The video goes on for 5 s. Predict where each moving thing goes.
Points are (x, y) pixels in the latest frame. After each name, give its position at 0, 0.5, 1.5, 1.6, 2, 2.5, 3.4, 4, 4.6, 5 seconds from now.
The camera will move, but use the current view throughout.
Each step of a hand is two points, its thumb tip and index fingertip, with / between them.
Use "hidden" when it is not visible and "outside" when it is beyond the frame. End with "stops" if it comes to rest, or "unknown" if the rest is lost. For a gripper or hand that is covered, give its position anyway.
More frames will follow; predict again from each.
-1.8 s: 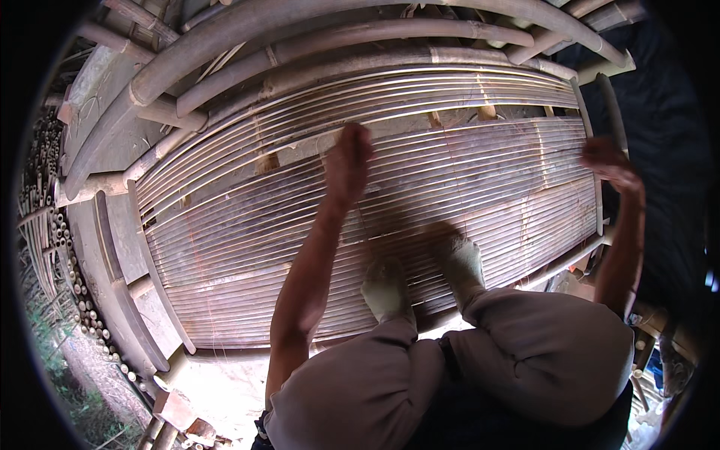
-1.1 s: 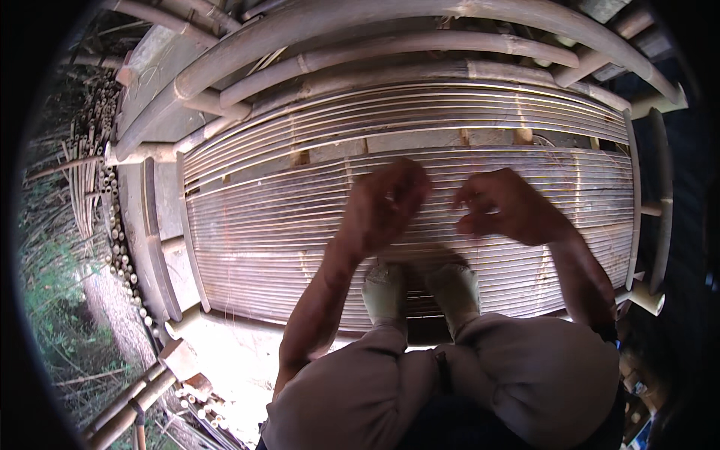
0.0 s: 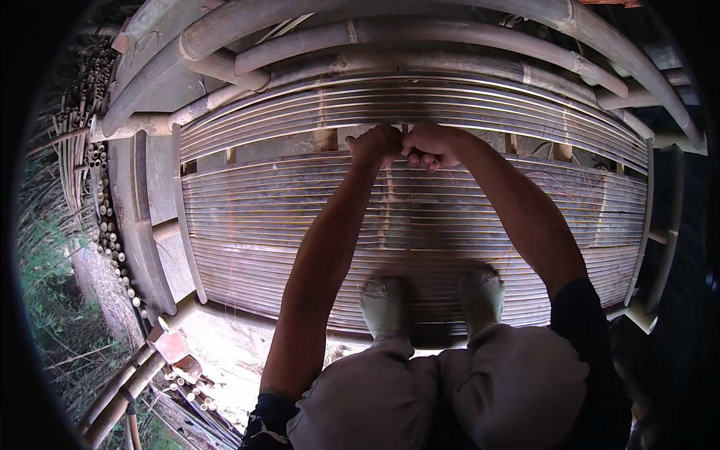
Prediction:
thin red binding string: (399, 163) (409, 164) (461, 191) (449, 185) (440, 188) (444, 173) hidden hidden hidden hidden
thin red binding string: (228, 231) (228, 231) (228, 231) (228, 231) (228, 231) (228, 231) (226, 262) (296, 246) (224, 307) (218, 210)
left hand: (393, 149)/(390, 145) (403, 154)/(403, 152) (394, 149)/(394, 147) (394, 149)/(395, 151) (389, 148)/(393, 152) (392, 150)/(395, 151) (240, 169)/(222, 178) (264, 207)/(294, 182) (201, 296)/(203, 282) (222, 188)/(214, 177)
right hand: (402, 151)/(407, 154) (427, 177)/(411, 142) (535, 253)/(545, 236) (490, 234)/(504, 220) (478, 234)/(479, 240) (566, 153)/(560, 130) (645, 224)/(634, 211) (353, 319)/(315, 227) (653, 173)/(642, 153) (610, 102)/(601, 95)

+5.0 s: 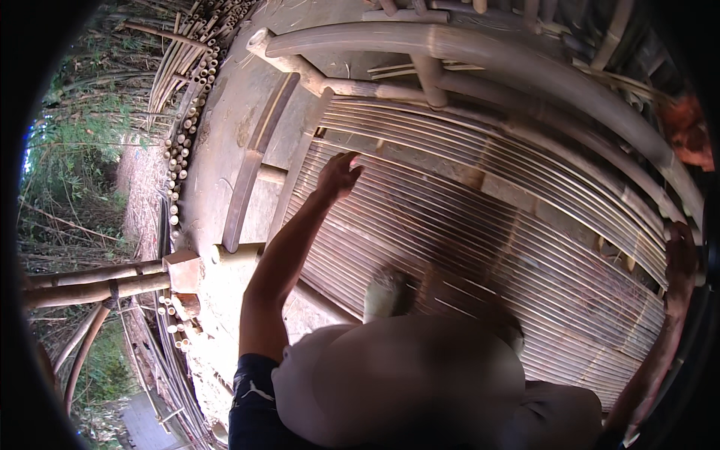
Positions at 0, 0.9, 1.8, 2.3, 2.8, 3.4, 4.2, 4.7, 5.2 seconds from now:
long thin bamboo slat: (529, 196) (529, 196) (529, 196) (529, 196) (529, 196) (529, 196) (529, 196) (511, 200) (508, 203)
thin red binding string: (349, 186) (368, 174) (414, 169) (433, 211) (364, 198) (358, 152) (350, 161) hidden hidden
left hand: (360, 169)/(355, 156) (387, 156)/(392, 153) (379, 170)/(384, 155) (393, 199)/(393, 195) (387, 200)/(392, 193) (378, 163)/(381, 161) (374, 159)/(373, 142) (398, 160)/(398, 146) (424, 162)/(417, 165)
right hand: (674, 233)/(670, 227) (381, 156)/(378, 157) (519, 199)/(524, 193) (664, 312)/(677, 307) (413, 165)/(403, 188) (450, 116)/(445, 95) (503, 182)/(494, 174) (626, 231)/(630, 232) (663, 284)/(665, 276)

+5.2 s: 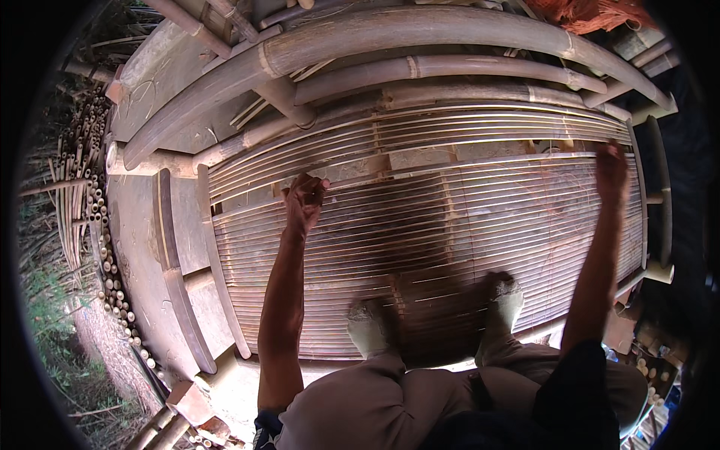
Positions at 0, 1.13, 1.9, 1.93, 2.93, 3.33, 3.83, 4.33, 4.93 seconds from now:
long thin bamboo slat: (428, 169) (420, 172) (396, 176) (394, 175) (433, 174) (435, 169) (429, 169) (437, 170) (422, 170)
thin red binding string: hidden hidden hidden hidden hidden hidden hidden (285, 235) (298, 199)
left hand: (327, 182)/(323, 188) (337, 185)/(337, 191) (274, 201)/(273, 200) (274, 201)/(273, 200) (287, 193)/(286, 192) (242, 199)/(254, 196) (211, 219)/(215, 195) (280, 199)/(280, 188) (290, 195)/(286, 184)
right hand: (616, 149)/(614, 142) (479, 155)/(479, 157) (309, 181)/(315, 180) (302, 184)/(309, 183) (270, 180)/(277, 202) (301, 222)/(300, 222) (425, 152)/(421, 140) (565, 159)/(579, 149) (307, 190)/(315, 184)

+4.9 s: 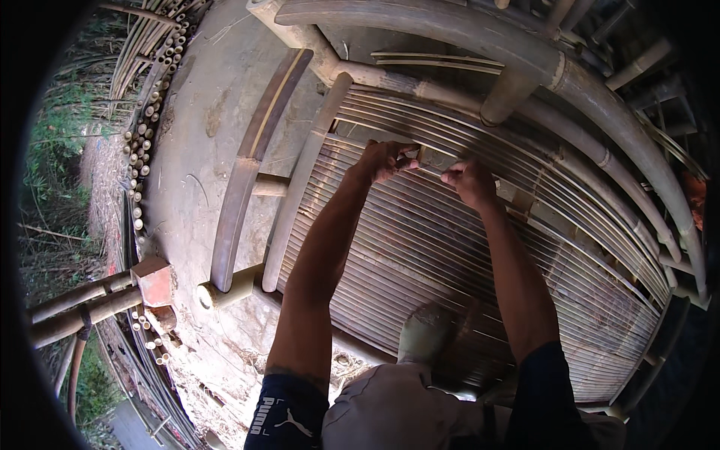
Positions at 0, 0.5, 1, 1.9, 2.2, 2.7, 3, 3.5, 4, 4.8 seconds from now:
long thin bamboo slat: (546, 228) (547, 231) (547, 233) (549, 234) (552, 235) (549, 234) (538, 225) (560, 237) (553, 231) (553, 232)
thin red binding string: (422, 174) (424, 176) (416, 184) (416, 207) (444, 185) (430, 201) (479, 209) hidden hidden hidden
left hand: (419, 166)/(416, 152) (413, 167)/(411, 167) (408, 169)/(406, 170) (409, 166)/(407, 168) (412, 167)/(409, 163) (414, 166)/(410, 165) (400, 167)/(396, 165) (463, 186)/(462, 169) (482, 208)/(482, 200) (514, 209)/(504, 203)
right hand: (440, 174)/(447, 173) (445, 172)/(447, 171) (425, 188)/(434, 207) (422, 244)/(417, 266) (479, 188)/(482, 182) (448, 227)/(447, 232) (565, 257)/(570, 271) (598, 365)/(605, 362) (571, 269)/(587, 253) (615, 281)/(604, 258)

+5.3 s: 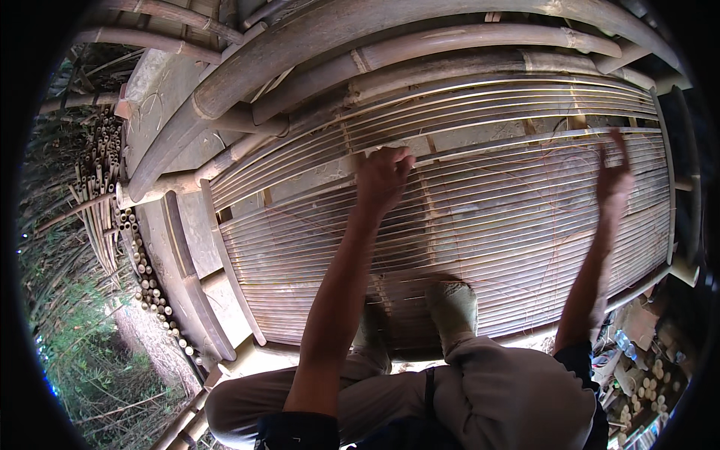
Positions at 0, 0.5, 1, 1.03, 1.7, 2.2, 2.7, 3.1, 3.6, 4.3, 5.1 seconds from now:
long thin bamboo slat: (419, 159) (423, 159) (430, 158) stops
thin red binding string: (472, 186) (429, 190) (425, 193) (426, 192) (444, 194) (526, 220) (478, 153) (431, 171) (472, 185) (473, 213) (459, 178)
left hand: (413, 157)/(408, 150) (428, 160)/(417, 162) (439, 157)/(430, 164) (438, 156)/(428, 164) (432, 156)/(418, 160) (429, 157)/(418, 161) (432, 144)/(428, 152) (424, 153)/(417, 146) (428, 159)/(432, 159) (426, 156)/(419, 142) (435, 162)/(422, 143)
right hand: (600, 142)/(610, 130) (465, 170)/(471, 156) (469, 170)/(470, 165) (469, 170)/(470, 165) (462, 168)/(461, 154) (619, 238)/(618, 220) (503, 138)/(501, 128) (421, 160)/(421, 166) (491, 172)/(470, 133) (615, 373)/(625, 369) (473, 207)/(474, 203)

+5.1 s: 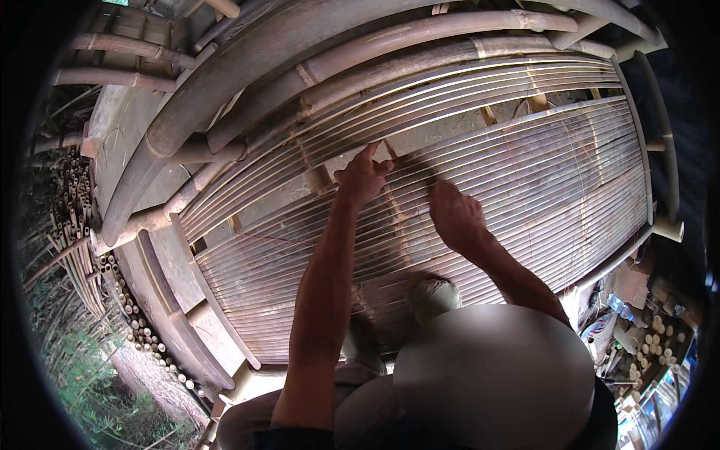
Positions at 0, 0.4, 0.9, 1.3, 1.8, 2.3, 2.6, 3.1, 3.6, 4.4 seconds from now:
thin red binding string: (416, 180) (419, 234) (423, 209) (427, 209) (508, 171) (544, 170) stops
thin red binding string: hidden hidden hidden hidden (532, 187) (532, 187) (532, 187) (515, 172) (562, 198) (483, 132)
left hand: (393, 163)/(378, 146) (394, 159)/(391, 164) (391, 159)/(388, 163) (396, 162)/(393, 166) (381, 161)/(376, 164) (406, 144)/(399, 134) (504, 137)/(502, 115) (507, 112)/(498, 113) (537, 220)/(535, 218) (418, 128)/(422, 132)
right hand: (438, 202)/(439, 198) (507, 249)/(474, 270) (469, 227)/(473, 228) (486, 225)/(489, 225) (566, 158)/(570, 159) (628, 140)/(623, 131) (671, 201)/(668, 199) (477, 227)/(476, 228) (647, 193)/(638, 182) (464, 108)/(474, 132)

